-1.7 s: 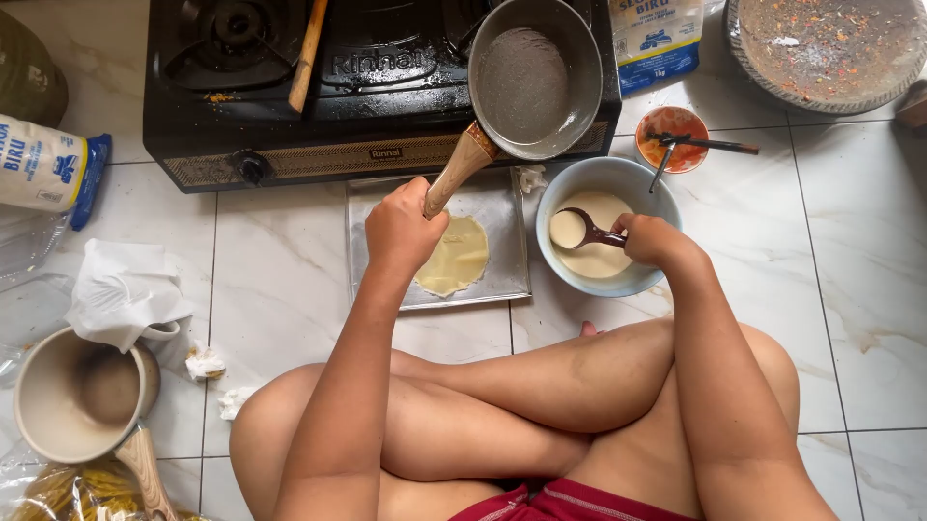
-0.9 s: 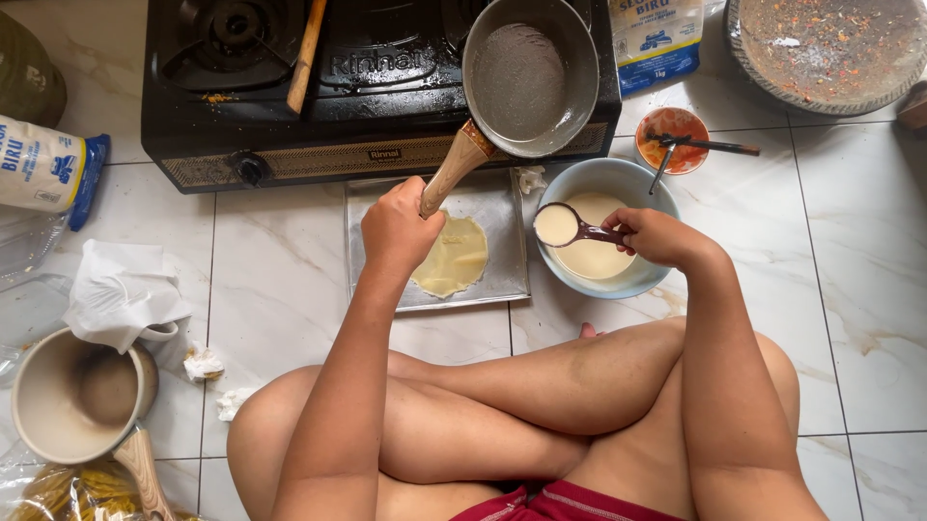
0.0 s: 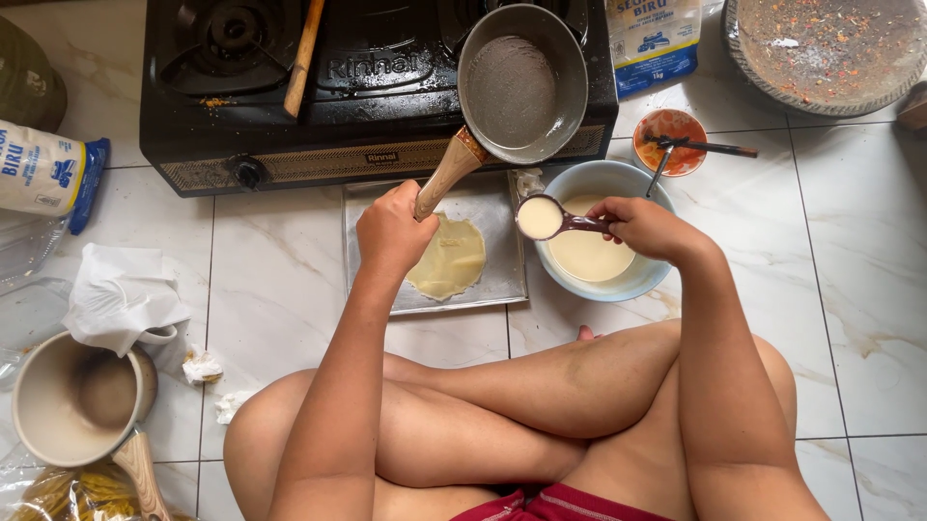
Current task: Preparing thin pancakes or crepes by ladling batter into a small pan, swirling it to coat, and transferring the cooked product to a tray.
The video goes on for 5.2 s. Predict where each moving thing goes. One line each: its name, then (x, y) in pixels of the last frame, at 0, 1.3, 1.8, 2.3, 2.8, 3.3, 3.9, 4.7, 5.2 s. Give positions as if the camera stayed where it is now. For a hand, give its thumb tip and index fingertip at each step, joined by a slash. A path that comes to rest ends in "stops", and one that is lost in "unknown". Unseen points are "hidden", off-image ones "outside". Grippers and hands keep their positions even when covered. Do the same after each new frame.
small gray frying pan with wooden handle: (516, 95) (558, 151) (557, 150) (557, 146) (555, 142) (552, 139) (529, 92) (538, 91) (560, 94)
maroon plastic ladle: (571, 221) (617, 173) (623, 163) (632, 159) (638, 149) (641, 146) (614, 213) (626, 226) (626, 226)
left hand: (426, 222)/(419, 213) (440, 241)/(429, 237) (442, 242)/(428, 237) (441, 241)/(427, 236) (441, 241)/(427, 235) (441, 239)/(426, 233) (433, 219)/(419, 221) (456, 226)/(444, 219) (497, 232)/(476, 227)
right hand: (616, 226)/(593, 224) (652, 190)/(637, 178) (656, 181)/(648, 165) (662, 179)/(652, 168) (663, 170)/(661, 158) (666, 169)/(666, 154) (650, 212)/(642, 219) (559, 209)/(555, 214) (543, 193)/(537, 200)

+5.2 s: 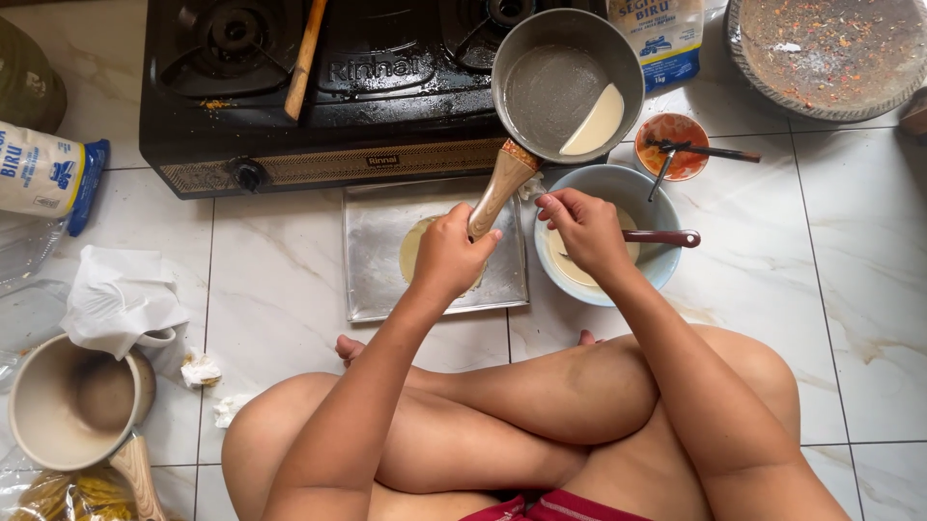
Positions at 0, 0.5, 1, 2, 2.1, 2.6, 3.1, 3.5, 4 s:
small gray frying pan with wooden handle: (561, 98) (547, 86) (564, 91) (546, 78) stops
left hand: (497, 236)/(476, 231) (520, 243)/(501, 240) (476, 198)/(464, 221) (423, 180)/(414, 204) stops
right hand: (544, 198)/(537, 204) (509, 211)/(501, 213) (531, 207)/(527, 204) (544, 199)/(544, 198) (545, 199)/(545, 198) (551, 196)/(552, 195) stops

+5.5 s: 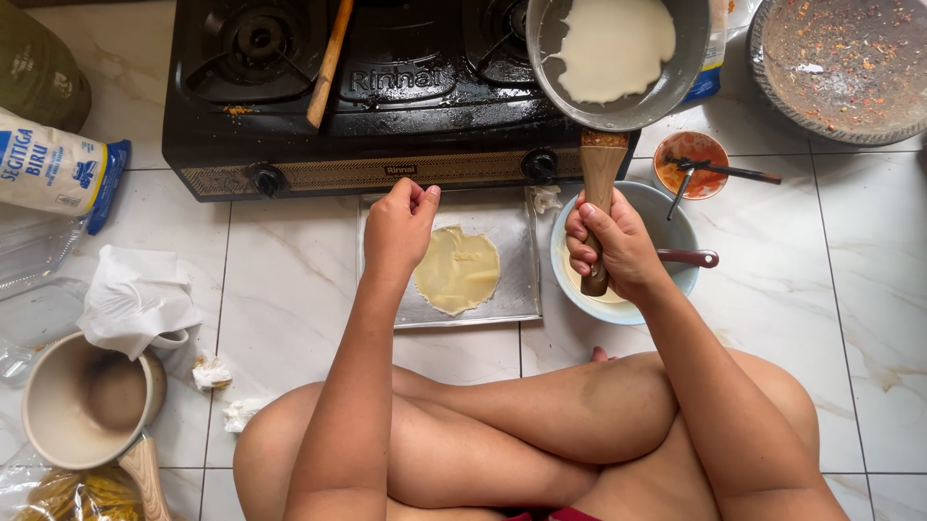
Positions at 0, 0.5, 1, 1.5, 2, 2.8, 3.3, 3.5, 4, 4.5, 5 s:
small gray frying pan with wooden handle: (616, 61) (600, 70) (589, 91) (559, 108) (551, 114) (604, 71) (626, 60) (607, 71) (570, 113) (531, 119) (542, 115)
right hand: (584, 207)/(579, 199) (572, 211)/(574, 205) (577, 210)/(580, 210) (580, 209)/(567, 219) (581, 210)/(566, 219) (587, 201)/(581, 206) (578, 198)/(589, 203) (572, 204)/(586, 209) (571, 219)/(574, 224) (573, 219)/(563, 229) (560, 224)/(558, 228)

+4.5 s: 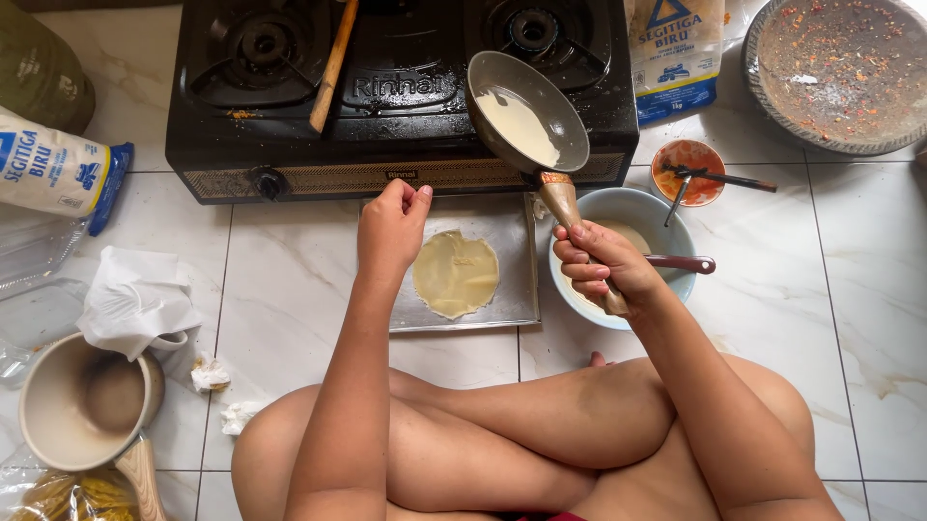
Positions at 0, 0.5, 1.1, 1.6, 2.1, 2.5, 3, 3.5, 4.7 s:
small gray frying pan with wooden handle: (532, 126) (542, 122) (548, 123) (545, 117) (588, 80) (624, 58) (513, 131) (534, 138) (552, 121)
right hand: (572, 224)/(562, 234) (559, 229)/(557, 234) (556, 239)/(563, 239) (556, 241)/(563, 241) (571, 222)/(578, 220) (579, 218)/(578, 213) (562, 244)/(549, 249) (569, 239)/(563, 243) (586, 249)/(592, 246)

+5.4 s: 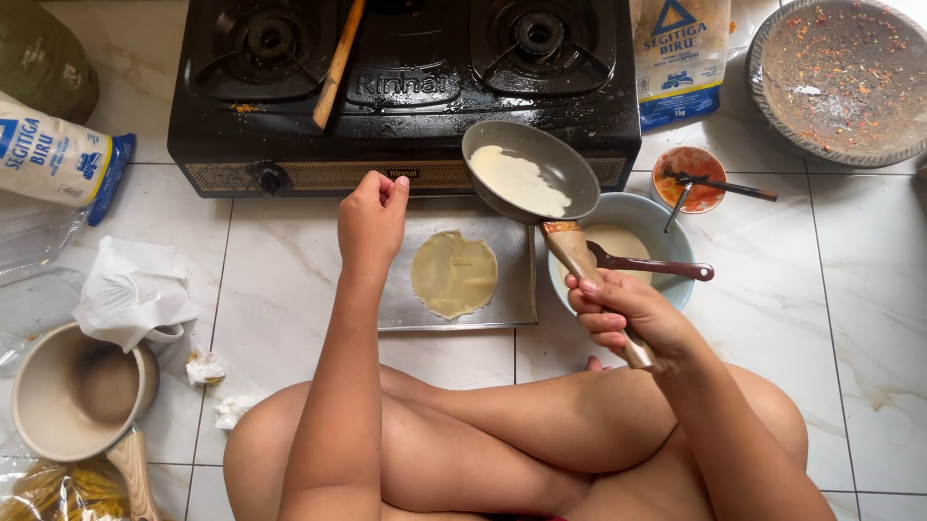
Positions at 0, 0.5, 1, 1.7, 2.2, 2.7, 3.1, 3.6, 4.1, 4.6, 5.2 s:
small gray frying pan with wooden handle: (536, 181) (558, 117) (622, 80) (619, 75) (588, 96) (577, 150) (557, 169) (567, 155) (563, 141) (614, 99) (665, 73)
right hand: (583, 281)/(573, 287) (567, 258)/(557, 264) (564, 225)/(568, 228) (568, 222)/(588, 224) (566, 235)/(574, 235) (576, 270)/(575, 272) (574, 278)/(571, 281) (585, 266)/(577, 270) (581, 259)/(568, 262) (591, 241)/(582, 244) (589, 228)/(595, 228)

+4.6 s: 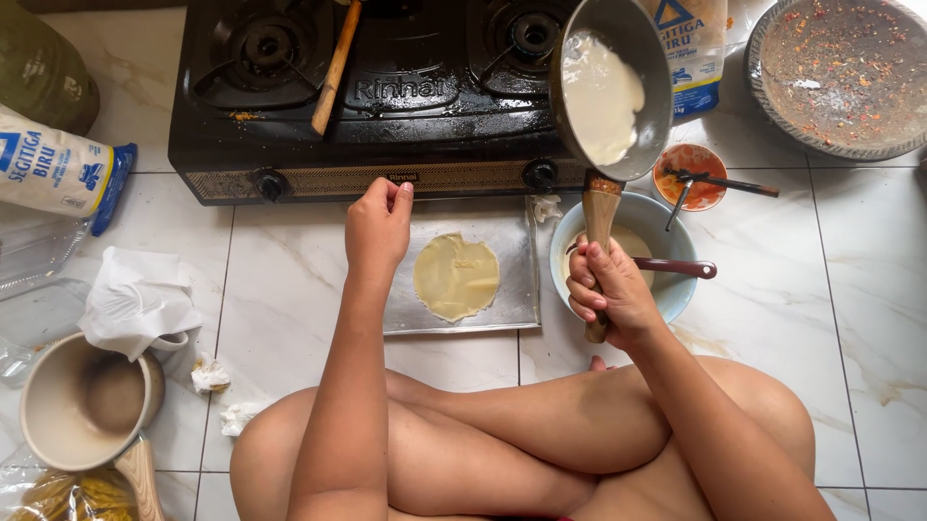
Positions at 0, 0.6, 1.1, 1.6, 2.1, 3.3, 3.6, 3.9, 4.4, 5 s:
small gray frying pan with wooden handle: (611, 101) (662, 75) (626, 88) (571, 139) (559, 172) (565, 178) (564, 158) (578, 129) (611, 97) (646, 74)
right hand: (592, 243)/(582, 247) (589, 230)/(595, 230) (590, 238)/(603, 232) (570, 262)/(574, 260) (590, 274)/(578, 284) (591, 285)/(575, 291) (595, 271)/(571, 275) (590, 263)/(570, 267) (587, 255)/(576, 260) (572, 233)/(581, 234)

